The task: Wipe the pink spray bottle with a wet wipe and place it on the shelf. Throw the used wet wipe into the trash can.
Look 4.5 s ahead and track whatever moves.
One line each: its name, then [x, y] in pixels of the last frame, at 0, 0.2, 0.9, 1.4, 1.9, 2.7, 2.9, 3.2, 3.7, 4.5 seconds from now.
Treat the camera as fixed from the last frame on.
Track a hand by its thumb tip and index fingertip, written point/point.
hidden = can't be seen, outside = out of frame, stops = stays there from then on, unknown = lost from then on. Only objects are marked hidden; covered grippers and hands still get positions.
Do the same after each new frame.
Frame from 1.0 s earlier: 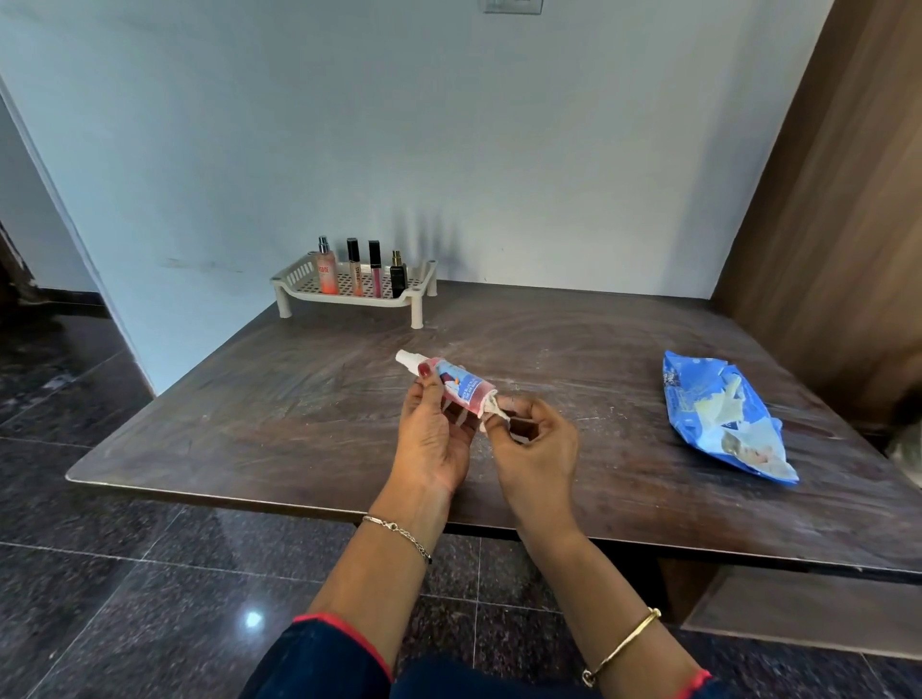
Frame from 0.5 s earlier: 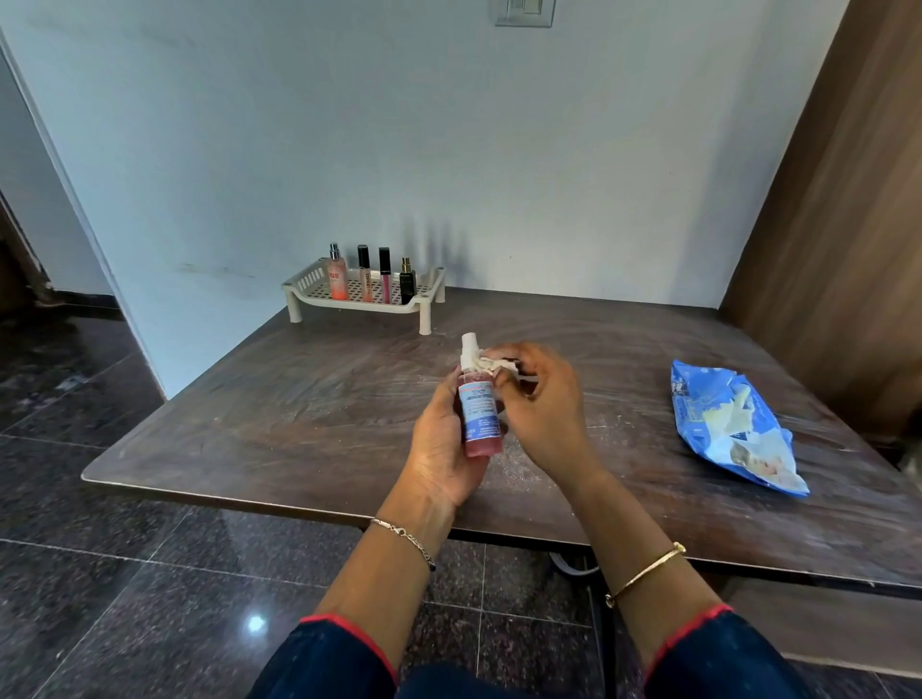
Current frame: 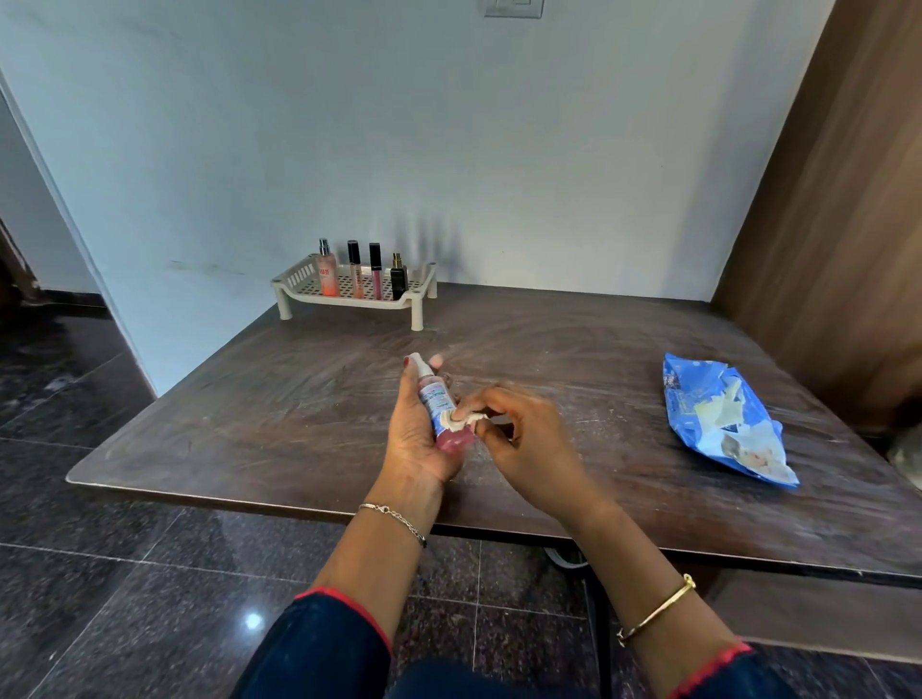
pink spray bottle: [438, 404] [434, 404] [455, 391] [473, 385] [482, 396] [357, 317] [323, 287] [290, 245] [298, 263] [303, 268]
crumpled white wet wipe: [461, 419] [466, 421] [492, 407] [535, 421] [541, 430] stops
left hand: [422, 354]/[446, 364] [418, 354]/[443, 364] [432, 343]/[453, 353] [458, 339]/[464, 346] [483, 351]/[476, 358] [371, 275]/[370, 282] [343, 248]/[338, 258] [300, 210]/[291, 218] [305, 234]/[295, 238] [306, 224]/[297, 217]
right hand: [478, 422]/[458, 413] [475, 424]/[459, 414] [483, 425]/[493, 408] [540, 428]/[552, 417] [555, 405]/[549, 408] [358, 316]/[363, 304] [328, 281]/[337, 271] [331, 222]/[311, 194] [328, 230]/[302, 208] [342, 218]/[326, 195]

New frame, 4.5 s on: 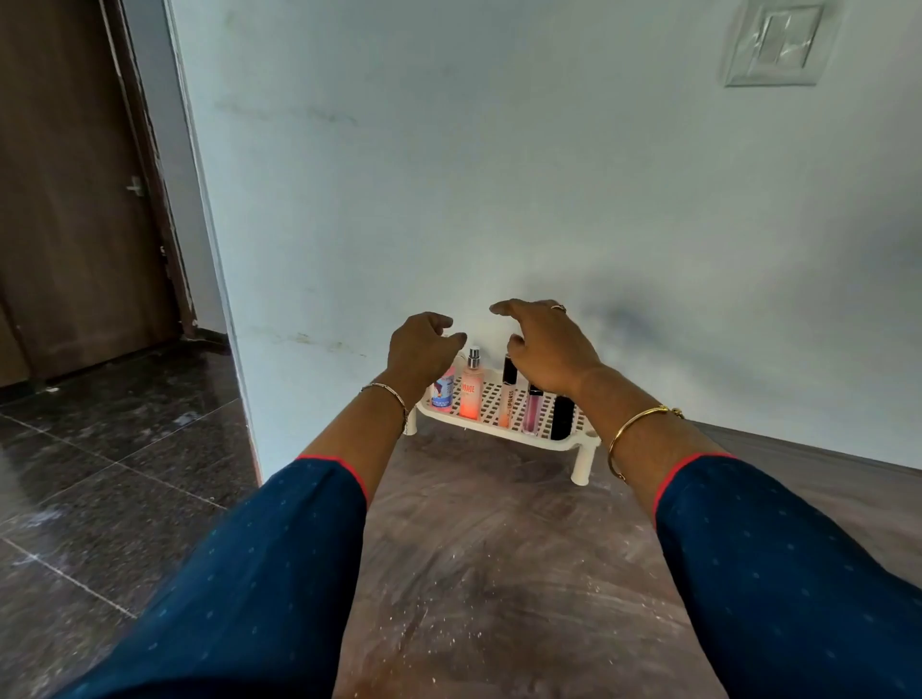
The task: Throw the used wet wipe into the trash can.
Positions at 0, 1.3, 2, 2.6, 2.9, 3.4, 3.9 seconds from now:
left hand: [463, 333]/[449, 321] outside outside outside unknown
right hand: [513, 334]/[496, 301] outside outside outside unknown

